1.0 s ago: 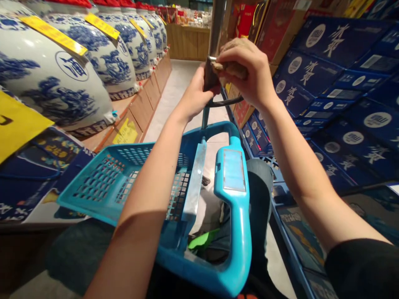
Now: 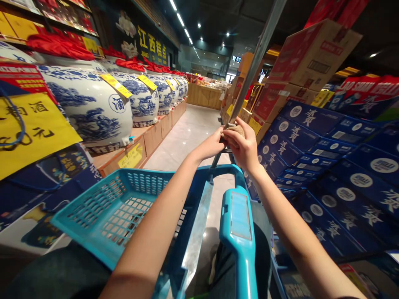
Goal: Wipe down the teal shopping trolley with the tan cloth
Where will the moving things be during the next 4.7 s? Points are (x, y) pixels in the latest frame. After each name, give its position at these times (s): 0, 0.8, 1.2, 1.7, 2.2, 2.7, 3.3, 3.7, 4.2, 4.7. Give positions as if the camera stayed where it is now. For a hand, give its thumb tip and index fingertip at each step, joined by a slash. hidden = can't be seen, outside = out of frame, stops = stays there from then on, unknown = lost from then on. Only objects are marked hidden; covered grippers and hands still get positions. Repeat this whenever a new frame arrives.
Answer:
tan cloth: (234, 132) (227, 140) (224, 147) (219, 156) (221, 154) (229, 148) (229, 145) (231, 143) (233, 135) (244, 134)
left hand: (227, 145)/(234, 135) (219, 131)/(232, 125) (219, 137)/(222, 140) (216, 136)/(220, 139) (218, 136)/(221, 139) (218, 137)/(221, 140) stops
right hand: (227, 135)/(223, 129) (224, 142)/(220, 135) (222, 145)/(219, 143) (217, 155)/(215, 157) (222, 154)/(219, 155) (226, 147)/(224, 146) (228, 144)/(226, 143) (229, 143)/(228, 142) (234, 136)/(231, 132) (244, 132)/(243, 132)

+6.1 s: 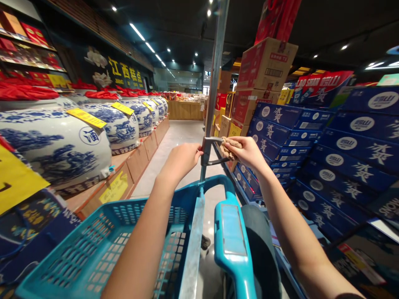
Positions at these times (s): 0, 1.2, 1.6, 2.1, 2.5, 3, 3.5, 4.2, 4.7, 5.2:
teal shopping trolley: (181, 248) (181, 246) (179, 243) (179, 242) (178, 249) (176, 246) (176, 242) (172, 248) (175, 249) (176, 251)
tan cloth: (229, 147) (234, 155) (231, 154) (232, 151) (233, 159) (230, 163) (209, 163) (222, 159) (220, 158) (222, 164)
right hand: (221, 145)/(220, 144) (227, 151)/(226, 146) (225, 148)/(224, 143) (226, 147)/(226, 140) (225, 152)/(224, 146) (223, 154)/(218, 161) (207, 167)/(206, 159) (221, 163)/(217, 162) (220, 168)/(213, 160) (220, 167)/(217, 157)

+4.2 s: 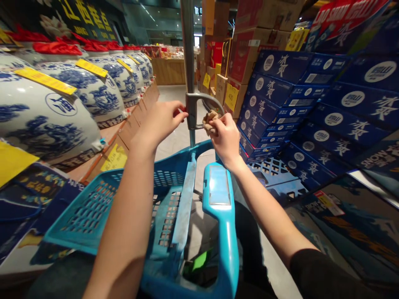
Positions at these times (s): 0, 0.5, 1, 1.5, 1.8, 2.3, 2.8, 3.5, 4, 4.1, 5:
teal shopping trolley: (166, 203) (169, 204) (171, 205) (170, 205) (172, 202) (172, 202) (171, 201) (165, 206) (168, 217) (167, 213) (175, 168)
tan cloth: (211, 122) (208, 122) (211, 128) (206, 130) (212, 128) (219, 129) (219, 128) (202, 144) (208, 158) (208, 153) (211, 143)
left hand: (186, 115)/(186, 116) (186, 115)/(187, 115) (186, 114)/(186, 115) (185, 114)/(186, 115) (187, 115)/(188, 116) (189, 115)/(190, 116) (187, 116)/(189, 117) (187, 145)/(187, 146) (192, 191)/(193, 181) (194, 187)/(193, 177) (185, 175)/(188, 184)
right hand: (210, 127)/(206, 126) (209, 133)/(202, 125) (209, 131)/(206, 121) (202, 129)/(199, 125) (209, 132)/(207, 123) (220, 133)/(216, 124) (219, 133)/(216, 125) (206, 146)/(201, 139) (208, 166)/(199, 157) (209, 160)/(200, 151) (214, 150)/(208, 144)

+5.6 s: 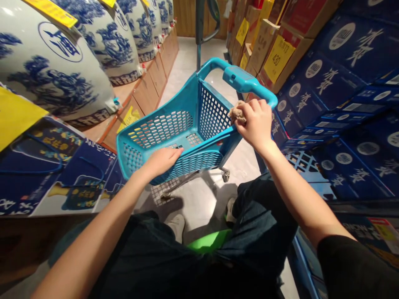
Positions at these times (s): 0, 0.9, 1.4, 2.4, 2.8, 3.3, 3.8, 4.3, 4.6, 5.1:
teal shopping trolley: (193, 133) (188, 125) (186, 124) (191, 125) (189, 123) (183, 119) (182, 118) stops
tan cloth: (238, 115) (211, 120) (203, 134) (213, 129) (210, 127) (212, 109) (213, 107) (213, 107) (195, 127) (192, 133)
left hand: (182, 150)/(180, 160) (189, 152)/(190, 152) (188, 158)/(188, 167) (201, 163)/(198, 167) (193, 158)/(186, 165) (184, 146)/(183, 152) (185, 148)/(186, 149) (185, 147)/(187, 151) (185, 148)/(187, 150) (184, 151)/(186, 151)
right hand: (234, 123)/(230, 111) (215, 128)/(207, 123) (211, 138)/(202, 132) (220, 135)/(212, 130) (213, 132)/(207, 129) (215, 115)/(208, 111) (216, 114)/(210, 108) (215, 116)/(210, 111) (203, 131)/(196, 127) (199, 137)/(190, 132)

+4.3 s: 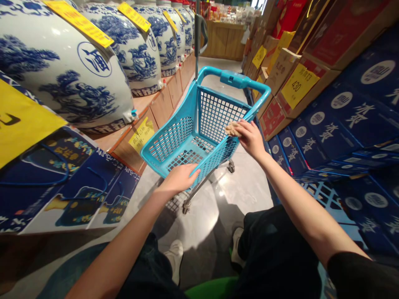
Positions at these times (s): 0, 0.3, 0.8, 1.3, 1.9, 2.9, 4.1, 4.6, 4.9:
tan cloth: (233, 130) (212, 150) (208, 156) (218, 141) (205, 153) (230, 130) (210, 151) (207, 157) (234, 133)
left hand: (199, 170)/(199, 173) (198, 171)/(199, 173) (197, 174)/(198, 173) (196, 176)/(198, 172) (195, 176)/(198, 171) (196, 179)/(199, 173) (196, 179)/(200, 174) (195, 181)/(199, 175) (195, 182)/(199, 174)
right hand: (233, 139)/(228, 133) (220, 154)/(212, 150) (215, 162)/(206, 156) (223, 152)/(214, 142) (213, 164)/(202, 156) (232, 142)/(223, 136) (218, 159)/(208, 153) (217, 163)/(207, 159) (234, 143)/(226, 142)

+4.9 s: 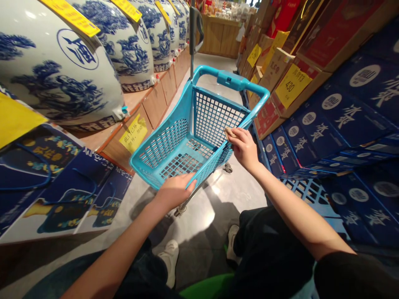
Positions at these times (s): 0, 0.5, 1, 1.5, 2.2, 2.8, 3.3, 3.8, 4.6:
tan cloth: (230, 133) (231, 131) (231, 135) (236, 130) (208, 157) (213, 152) (222, 142) (224, 140) (199, 167)
right hand: (231, 142)/(222, 141) (231, 144)/(223, 141) (228, 145)/(222, 142) (233, 140)/(227, 136) (215, 166)/(205, 160) (217, 160)/(211, 157) (222, 153)/(217, 152) (222, 153)/(217, 152) (204, 179)/(195, 174)

